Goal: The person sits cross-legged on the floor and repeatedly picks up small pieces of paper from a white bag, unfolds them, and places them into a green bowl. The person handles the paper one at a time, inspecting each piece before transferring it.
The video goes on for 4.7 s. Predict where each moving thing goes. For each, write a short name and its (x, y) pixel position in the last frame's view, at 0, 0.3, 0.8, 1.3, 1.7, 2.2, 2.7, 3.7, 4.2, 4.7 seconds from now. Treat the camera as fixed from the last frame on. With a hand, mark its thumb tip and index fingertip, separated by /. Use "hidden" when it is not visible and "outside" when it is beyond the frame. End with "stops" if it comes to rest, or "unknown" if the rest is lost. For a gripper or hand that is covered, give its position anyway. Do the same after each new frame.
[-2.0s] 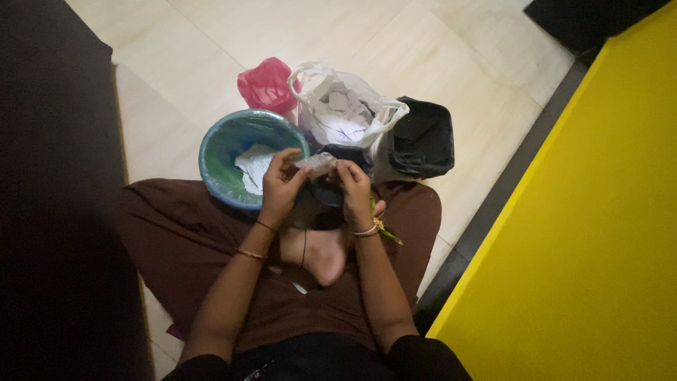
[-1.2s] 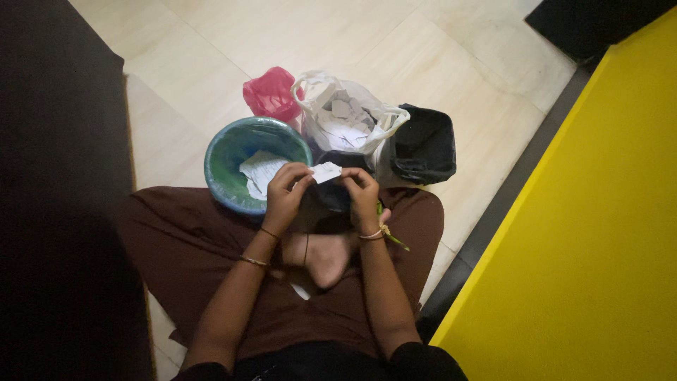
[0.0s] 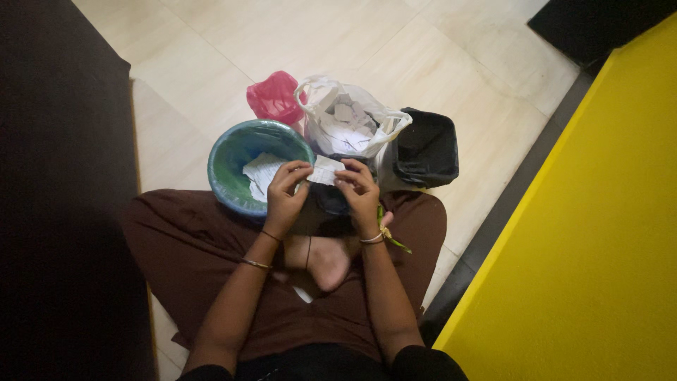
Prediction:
right hand: (338, 183)/(337, 174) (339, 184)/(333, 173) (341, 177)/(337, 171) (344, 180)/(340, 173) (339, 182)/(337, 169) (335, 183)/(333, 174) (331, 190)/(339, 186) (334, 185)/(340, 189) (333, 183)/(341, 183) (331, 183)/(337, 176)

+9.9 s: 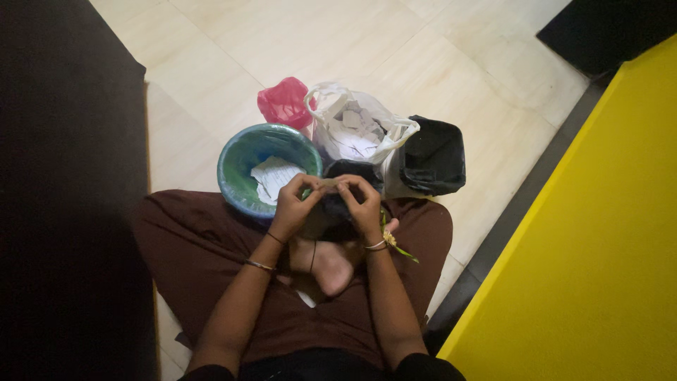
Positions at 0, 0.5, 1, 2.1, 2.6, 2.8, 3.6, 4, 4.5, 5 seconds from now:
right hand: (341, 186)/(341, 184) (341, 187)/(345, 184) (339, 187)/(341, 182) (340, 193)/(339, 184) (337, 190)/(347, 181) (339, 189)/(343, 183) (339, 189)/(343, 183) (344, 186)/(346, 181) (353, 192)/(344, 178) (344, 186)/(347, 178)

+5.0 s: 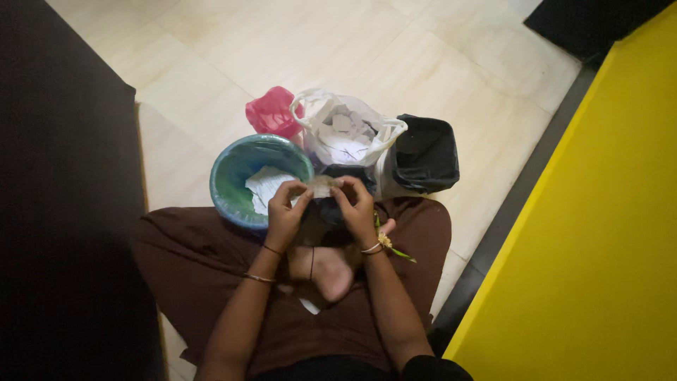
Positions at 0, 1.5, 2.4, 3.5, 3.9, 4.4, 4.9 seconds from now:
small white paper scrap: (320, 187) (324, 189) (304, 182) hidden hidden hidden hidden
larger white paper scrap with handwriting: hidden hidden hidden hidden (339, 132) (357, 154) (319, 173)
left hand: (310, 193)/(306, 188) (309, 198)/(308, 188) (292, 199)/(294, 193) (270, 194)/(266, 182) (271, 195)/(269, 183) (277, 199)/(273, 188) (290, 204)/(292, 201)
right hand: (334, 189)/(336, 181) (340, 197)/(334, 180) (357, 183)/(360, 172) (320, 133)/(325, 128) (342, 120)/(345, 122) (378, 157)/(375, 148) (329, 194)/(329, 187)

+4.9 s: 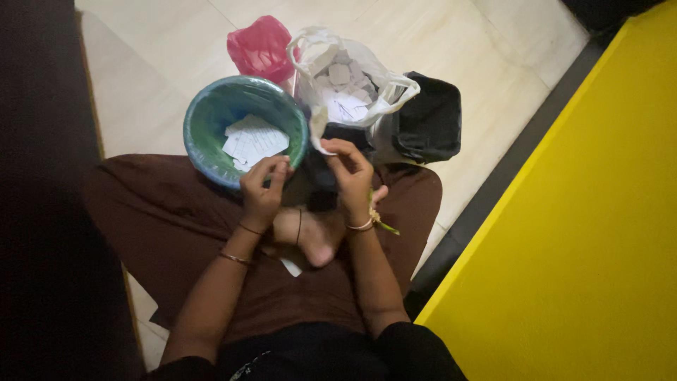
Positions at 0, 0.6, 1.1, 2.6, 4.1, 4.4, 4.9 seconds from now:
larger white paper scrap with handwriting: (318, 129) (291, 139) (308, 158) (308, 153) (308, 179) (301, 164) (301, 159)
left hand: (283, 162)/(285, 159) (280, 157)/(281, 158) (287, 164)/(288, 166) (278, 160)/(278, 151) (288, 170)/(284, 149) (299, 175)/(280, 138) (285, 168)/(287, 159)
right hand: (328, 154)/(328, 147) (316, 164)/(315, 156) (325, 155)/(335, 135) (336, 168)/(330, 162) (317, 173)/(327, 139) (316, 166)/(325, 144) (325, 166)/(321, 156)

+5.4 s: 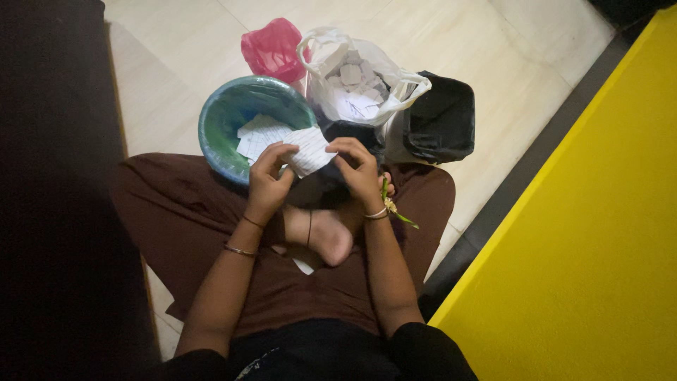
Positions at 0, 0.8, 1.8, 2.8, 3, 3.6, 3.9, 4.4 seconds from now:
left hand: (291, 169)/(296, 146) (287, 160)/(275, 147) (283, 163)/(272, 142) (293, 157)/(282, 134) (290, 158)/(277, 132) (292, 159)/(291, 152) (286, 159)/(284, 150) (293, 159)/(291, 154)

